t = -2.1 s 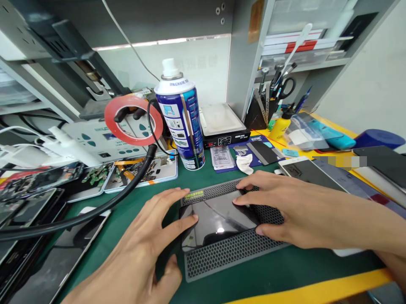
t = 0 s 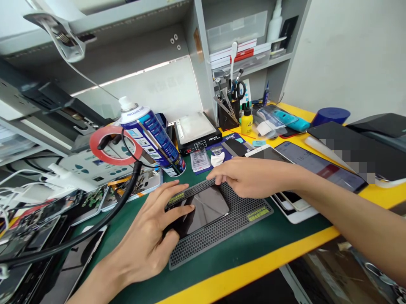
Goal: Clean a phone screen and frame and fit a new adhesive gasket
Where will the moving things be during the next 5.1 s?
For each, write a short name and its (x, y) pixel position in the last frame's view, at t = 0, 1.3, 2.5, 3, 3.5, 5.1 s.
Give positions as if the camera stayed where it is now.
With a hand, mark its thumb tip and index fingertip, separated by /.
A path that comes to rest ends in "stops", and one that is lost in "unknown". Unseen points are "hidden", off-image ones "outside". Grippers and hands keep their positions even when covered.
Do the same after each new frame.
left hand: (174, 228)/(195, 211) (185, 216)/(207, 202) (198, 210)/(218, 194) (202, 208)/(220, 194) (217, 219)/(222, 192) (196, 248)/(201, 213)

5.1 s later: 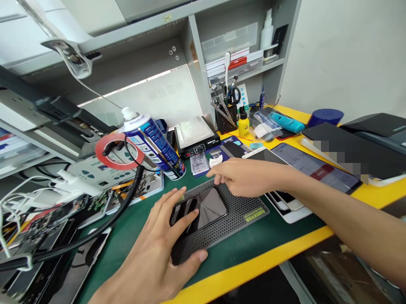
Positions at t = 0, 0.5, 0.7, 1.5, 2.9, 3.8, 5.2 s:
left hand: (195, 248)/(199, 215) (187, 266)/(195, 231) (184, 255)/(187, 218) (191, 282)/(194, 233) (186, 282)/(181, 238) (169, 266)/(160, 225) (157, 251)/(158, 215)

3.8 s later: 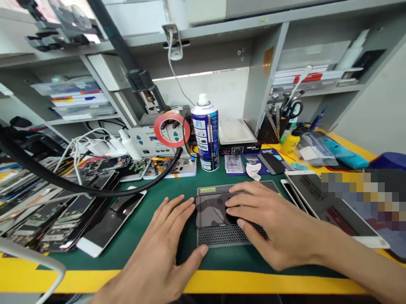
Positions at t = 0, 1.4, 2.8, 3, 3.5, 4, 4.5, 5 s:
left hand: (198, 244)/(197, 204) (190, 226)/(196, 196) (189, 226)/(196, 194) (189, 226)/(195, 194) (188, 224)/(196, 195) (190, 226)/(196, 198) (191, 226)/(196, 197) (191, 228)/(195, 195)
right hand: (243, 222)/(227, 217) (231, 224)/(214, 224) (218, 231)/(199, 221) (222, 228)/(202, 224) (209, 238)/(193, 228) (204, 236)/(187, 225) (212, 226)/(193, 218) (215, 226)/(197, 218)

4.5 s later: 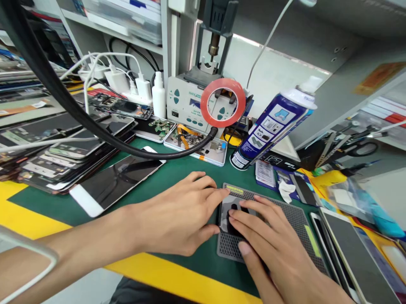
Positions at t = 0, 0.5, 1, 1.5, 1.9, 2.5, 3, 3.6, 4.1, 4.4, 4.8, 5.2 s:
black smartphone: (238, 213) (238, 213) (238, 213) (238, 213) (238, 213) (238, 213) (238, 213) (238, 213) (258, 224) (261, 224) (264, 227) (285, 239)
left hand: (220, 228)/(231, 196) (219, 230)/(230, 193) (219, 230)/(231, 194) (219, 229)/(231, 193) (218, 229)/(230, 194) (218, 229)/(231, 201) (218, 230)/(233, 220) (218, 229)/(229, 225) (223, 231)/(236, 204) (234, 232)/(244, 195) (231, 230)/(252, 197) (302, 256)/(286, 242)
right hand: (252, 242)/(233, 223) (256, 245)/(238, 227) (245, 247)/(227, 225) (245, 246)/(225, 228) (252, 247)/(236, 230) (243, 226)/(233, 204) (240, 223)/(227, 204) (237, 220)/(223, 203) (280, 183)/(264, 177) (299, 183)/(280, 183) (287, 219)/(270, 205) (303, 210)/(291, 180)

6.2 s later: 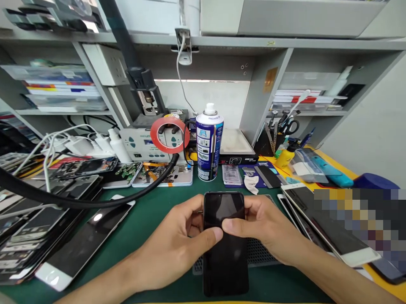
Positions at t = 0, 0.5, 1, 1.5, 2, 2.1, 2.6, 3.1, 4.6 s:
black smartphone: (225, 243) (225, 254) (224, 261) (224, 262) (225, 260) (228, 260) (236, 264) (231, 266) (206, 250)
left hand: (225, 228)/(230, 209) (226, 231)/(222, 226) (224, 221)/(224, 230) (218, 211)/(210, 240) (213, 203)/(206, 233) (213, 203)/(210, 234) (225, 218)/(222, 245) (224, 216)/(219, 240) (209, 192)/(204, 225)
right hand: (224, 224)/(214, 215) (222, 228)/(229, 240) (221, 226)/(235, 248) (223, 222)/(237, 250) (224, 213)/(226, 241) (218, 234)/(221, 246) (220, 223)/(234, 250) (226, 202)/(239, 245) (224, 200)/(228, 208)

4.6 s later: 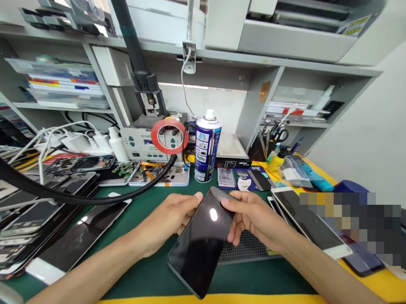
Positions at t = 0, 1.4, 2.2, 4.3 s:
black smartphone: (202, 241) (183, 221) (180, 214) hidden
small white cleaning wipe: (244, 183) (239, 185) (195, 197) (217, 188)
left hand: (206, 190)/(200, 221) (201, 192)/(202, 194) (185, 182)/(183, 170) unknown
right hand: (219, 198)/(222, 207) (237, 182)/(240, 182) (200, 193)/(192, 189) (213, 188)/(210, 194)

